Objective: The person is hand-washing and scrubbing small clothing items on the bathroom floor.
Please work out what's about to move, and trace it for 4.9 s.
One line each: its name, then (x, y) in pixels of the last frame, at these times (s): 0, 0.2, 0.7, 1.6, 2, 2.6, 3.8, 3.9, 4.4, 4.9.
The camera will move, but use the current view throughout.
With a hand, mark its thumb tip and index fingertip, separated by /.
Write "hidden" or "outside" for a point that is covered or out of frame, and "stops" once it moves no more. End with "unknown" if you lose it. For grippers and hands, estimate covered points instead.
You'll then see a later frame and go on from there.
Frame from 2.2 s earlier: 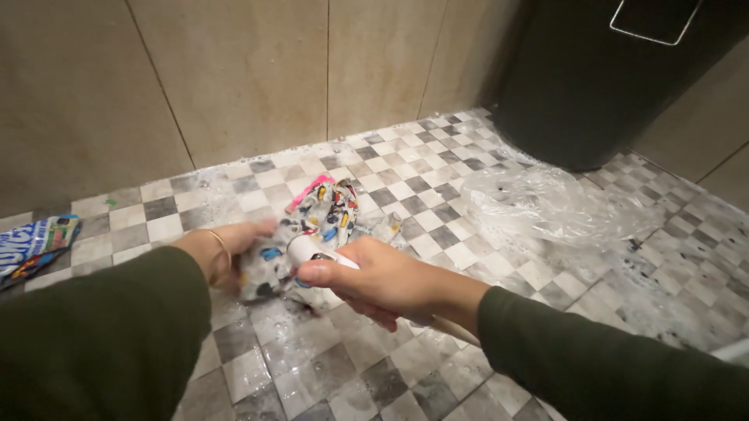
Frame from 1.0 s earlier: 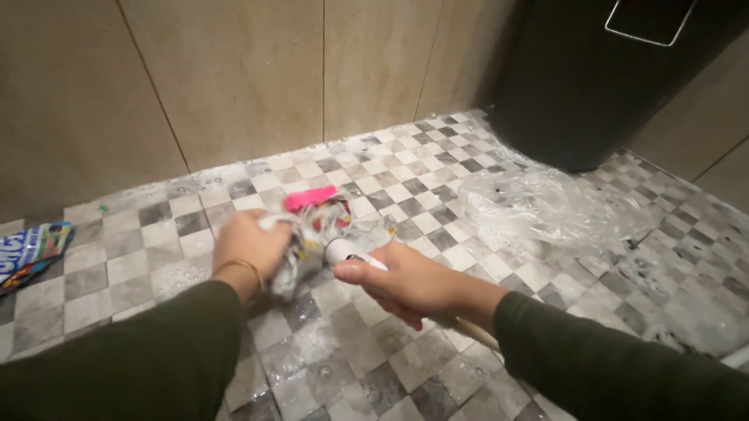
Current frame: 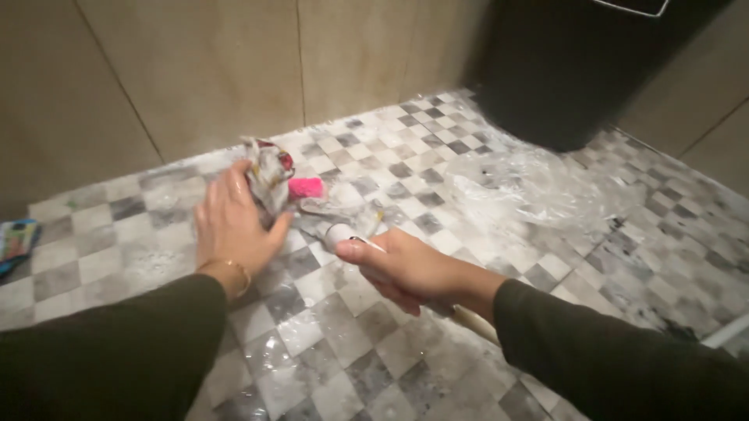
white handheld bidet sprayer: (353, 241) (343, 245) (328, 257) (273, 232) (214, 293) (224, 315) (253, 281) (247, 286) (248, 274) (247, 272)
cartoon-print small garment: (269, 181) (285, 234) (295, 233) (227, 240) (240, 242) (232, 243) (218, 243) (209, 240) (224, 234) (223, 256)
left hand: (290, 209)/(244, 160) (306, 282)/(285, 256) (316, 243)/(300, 225) (188, 193)/(213, 207) (197, 257)/(165, 226) (176, 245)/(170, 219) (190, 274)/(192, 228) (205, 278)/(203, 238) (171, 159)/(224, 181) (219, 226)/(223, 221)
right hand: (344, 246)/(397, 285) (331, 244)/(385, 281) (318, 266)/(365, 295) (256, 247)/(326, 278) (193, 321)/(268, 327) (202, 349)/(282, 351) (230, 307)/(296, 321) (222, 311)/(289, 325) (229, 303)/(291, 316) (231, 299)/(295, 319)

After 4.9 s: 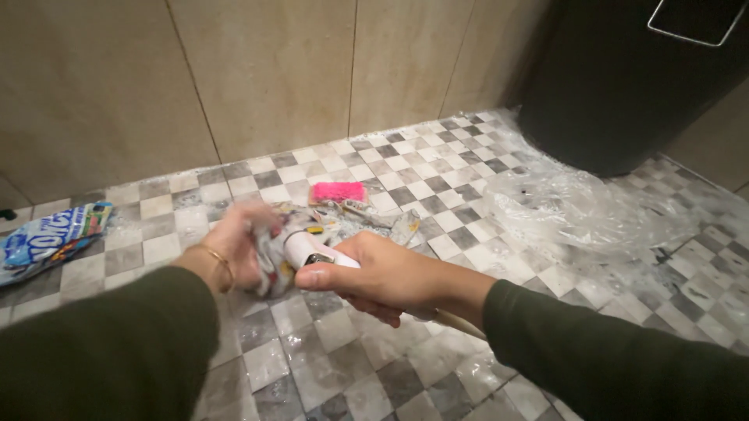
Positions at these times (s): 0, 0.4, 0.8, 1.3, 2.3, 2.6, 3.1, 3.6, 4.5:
white handheld bidet sprayer: (317, 255) (321, 252) (324, 240) (321, 257) (339, 281) (352, 268) (356, 265) (363, 282) (359, 257)
cartoon-print small garment: (276, 249) (273, 245) (281, 267) (291, 216) (322, 248) (312, 208) (315, 258) (349, 258) (326, 225)
left hand: (276, 222)/(278, 218) (294, 184)/(276, 193) (283, 204)/(283, 223) (294, 151)/(298, 163) (318, 255)/(311, 244) (332, 221)/(299, 203) (324, 255)/(312, 248) (347, 276)/(342, 257) (326, 177)/(330, 191)
right hand: (305, 275)/(352, 301) (305, 271)/(356, 294) (309, 255)/(357, 279) (304, 281)/(349, 296) (326, 304)/(370, 325) (339, 285)/(378, 308) (342, 284)/(389, 306) (354, 298)/(393, 317) (351, 289)/(388, 293)

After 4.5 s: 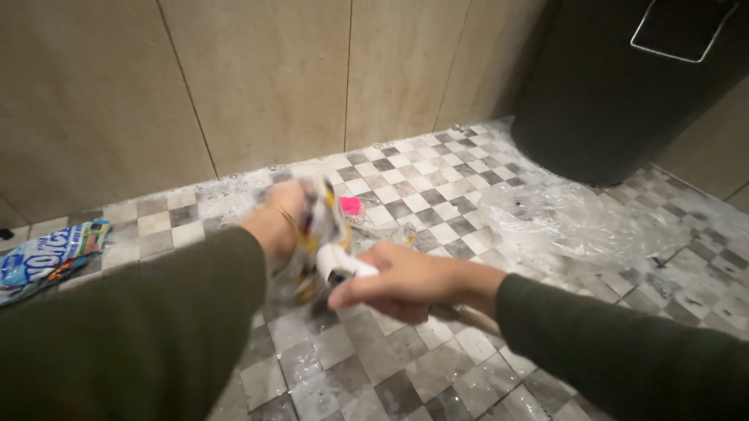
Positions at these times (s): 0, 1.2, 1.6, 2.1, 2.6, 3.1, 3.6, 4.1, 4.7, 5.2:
white handheld bidet sprayer: (343, 270) (345, 237) (352, 226) (352, 249) (352, 284) (363, 246) (348, 275) (353, 283) (363, 259) (368, 254)
cartoon-print small garment: (314, 237) (273, 241) (267, 149) (266, 286) (300, 291) (292, 174) (288, 286) (297, 267) (325, 283) (285, 234)
left hand: (312, 190)/(317, 203) (274, 204)/(280, 217) (230, 93)/(259, 103) (292, 273)/(271, 278) (313, 261)/(304, 262) (280, 125)/(281, 125) (296, 258)/(275, 239) (304, 245)/(297, 232) (338, 296)/(328, 255) (290, 157)/(279, 167)
right hand: (335, 303)/(373, 304) (359, 277)/(381, 271) (362, 267)/(379, 261) (365, 286)/(383, 280) (365, 322)/(381, 319) (373, 285)/(389, 277) (364, 315)/(381, 308) (365, 324)/(385, 315) (373, 300)/(392, 293) (378, 293)/(392, 287)

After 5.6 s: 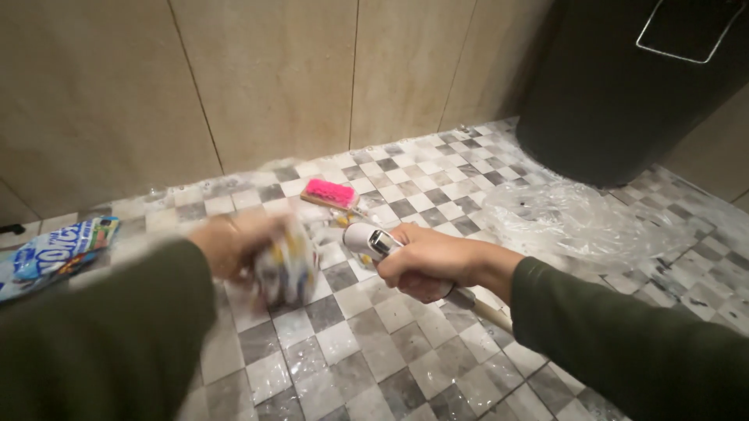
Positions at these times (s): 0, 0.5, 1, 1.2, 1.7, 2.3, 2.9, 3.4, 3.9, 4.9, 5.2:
white handheld bidet sprayer: (380, 243) (368, 267) (368, 242) (373, 229) (372, 210) (339, 266) (343, 272) (315, 250) (301, 240) (346, 259) (375, 238)
cartoon-print small garment: (284, 263) (301, 283) (291, 282) (283, 224) (279, 170) (257, 251) (247, 263) (260, 269) (261, 271) (277, 270) (298, 268)
left hand: (290, 216)/(290, 241) (317, 269)/(303, 239) (297, 240)/(297, 251) (275, 173)/(278, 182) (235, 104)/(274, 124) (210, 254)/(204, 258) (216, 255)/(206, 280) (254, 285)/(242, 300) (250, 315)/(235, 318) (283, 276)/(273, 258) (318, 270)/(285, 221)
right hand: (388, 281)/(394, 271) (379, 306)/(396, 298) (381, 282)/(396, 274) (383, 271)/(395, 262) (380, 253)/(396, 248) (351, 307)/(364, 301) (360, 311)/(373, 305) (331, 292)/(343, 282) (321, 284)/(333, 274) (369, 304)/(388, 288) (392, 283)/(408, 268)

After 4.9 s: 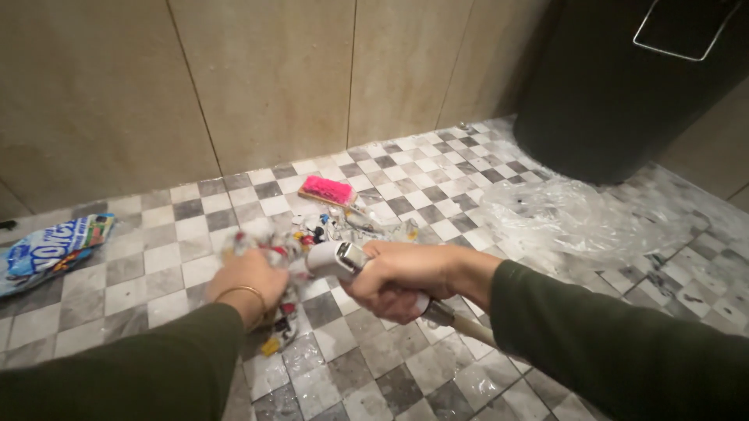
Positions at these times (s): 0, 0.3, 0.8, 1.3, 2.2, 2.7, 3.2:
white handheld bidet sprayer: (348, 258) (376, 237) (380, 249) (378, 247) (392, 248) (375, 225) (377, 230)
cartoon-print small garment: (279, 269) (300, 267) (303, 258) (332, 257) (330, 225) (302, 177) (292, 231)
left hand: (285, 275)/(275, 257) (320, 269)/(286, 220) (320, 245)/(283, 233) (346, 270)/(323, 246) (344, 211)/(325, 206) (297, 183)/(301, 157) (269, 217)/(280, 182)
right hand: (371, 304)/(390, 288) (393, 283)/(410, 268) (395, 291)/(413, 279) (391, 287)/(409, 278) (400, 286)/(410, 274) (391, 274)/(397, 260) (389, 277)/(397, 263)

